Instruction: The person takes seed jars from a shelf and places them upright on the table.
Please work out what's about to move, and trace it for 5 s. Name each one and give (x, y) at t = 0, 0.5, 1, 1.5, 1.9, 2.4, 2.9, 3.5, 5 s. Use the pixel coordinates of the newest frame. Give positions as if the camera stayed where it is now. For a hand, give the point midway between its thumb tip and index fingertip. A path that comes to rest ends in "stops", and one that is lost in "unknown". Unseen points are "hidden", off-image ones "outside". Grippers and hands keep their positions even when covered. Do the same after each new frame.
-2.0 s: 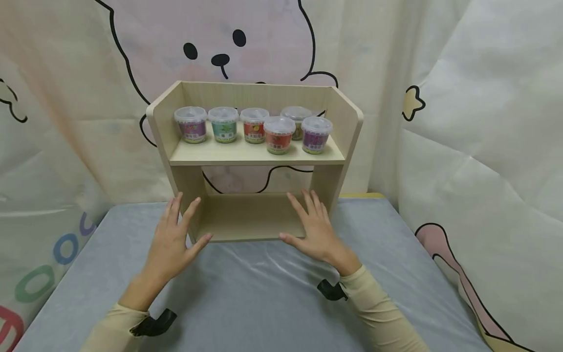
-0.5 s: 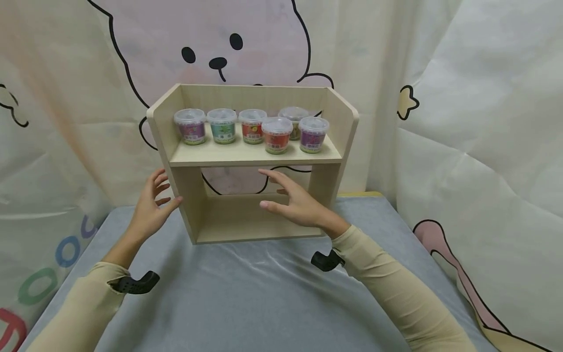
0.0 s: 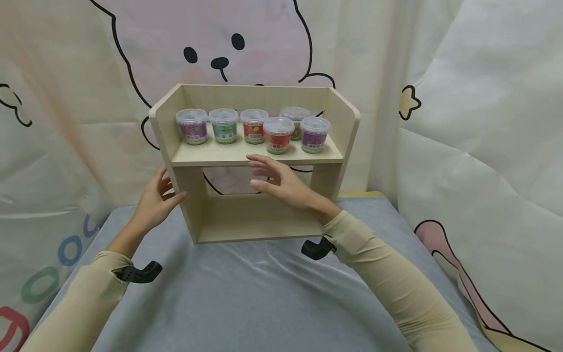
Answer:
purple-label seed jar: (193, 126) (193, 126) (193, 126) (193, 126) (190, 127) (190, 131) (187, 137) (201, 145) (213, 219)
right hand: (253, 168) (229, 146) (202, 125) (194, 117) (197, 120) (197, 122) (193, 126) (208, 134) (220, 213)

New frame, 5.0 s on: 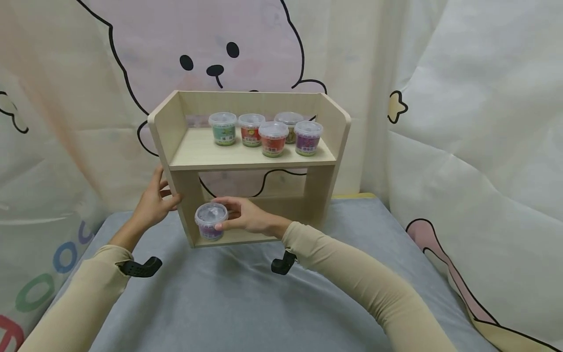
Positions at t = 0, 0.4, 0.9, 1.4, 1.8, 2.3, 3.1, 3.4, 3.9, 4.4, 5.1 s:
purple-label seed jar: (211, 221) (205, 234) (203, 243) (200, 253) stops
right hand: (217, 215) (210, 232) (207, 241) (203, 250) (204, 248) (215, 235) (246, 205) (261, 191) (278, 168) (290, 142) (282, 128)

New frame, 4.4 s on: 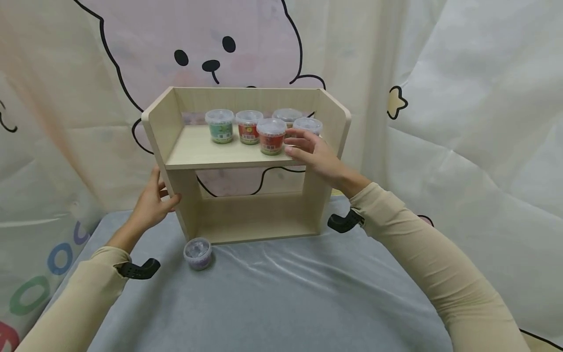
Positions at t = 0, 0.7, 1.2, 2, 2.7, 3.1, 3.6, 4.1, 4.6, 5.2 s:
red-label seed jar: (271, 136) (271, 136) (272, 136) (265, 141) (248, 167) (237, 189) (225, 207) (219, 228) (224, 243) (226, 249)
right hand: (288, 139) (281, 125) (277, 124) (272, 130) (256, 157) (246, 181) (232, 201) (227, 224) (231, 240) (232, 246)

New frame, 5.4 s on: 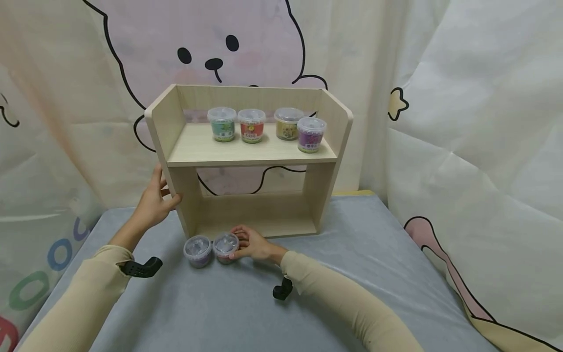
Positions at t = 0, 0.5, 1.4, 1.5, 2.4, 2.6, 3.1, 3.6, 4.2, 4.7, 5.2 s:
purple-label seed jar: (311, 135) (311, 135) (311, 135) (311, 135) (311, 135) (311, 135) (311, 135) (310, 135) (305, 135) (296, 142) (285, 160)
right hand: (233, 245) (239, 241) (263, 217) (268, 210) (302, 161) (310, 150) (324, 123) (318, 116) (309, 123) (299, 132) (289, 151)

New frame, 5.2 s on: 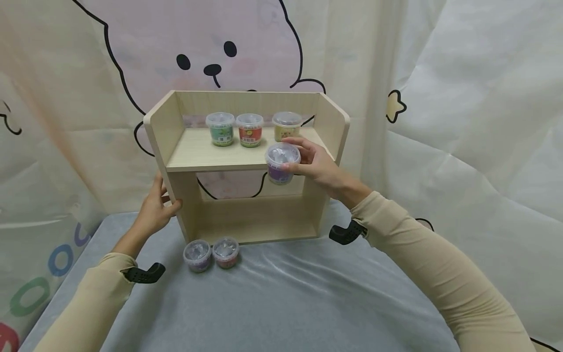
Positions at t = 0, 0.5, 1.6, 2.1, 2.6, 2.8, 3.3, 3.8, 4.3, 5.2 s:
purple-label seed jar: (282, 163) (273, 190) (255, 218) (254, 229) (253, 239) (253, 243) (254, 248) stops
right hand: (286, 154) (276, 185) (258, 214) (256, 226) (256, 237) (256, 240) (256, 245) (258, 242) (265, 228) (284, 182)

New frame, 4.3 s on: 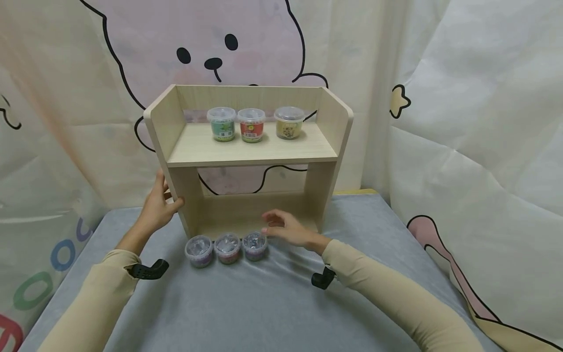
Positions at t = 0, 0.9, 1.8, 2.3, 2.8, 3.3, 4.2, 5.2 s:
yellow-label seed jar: (289, 123) (289, 123) (289, 123) (289, 123) (289, 123) (289, 125) (294, 131) (290, 158)
right hand: (267, 224) (286, 179) (304, 123) (305, 112) (304, 108) (298, 112) (301, 119) (296, 150)

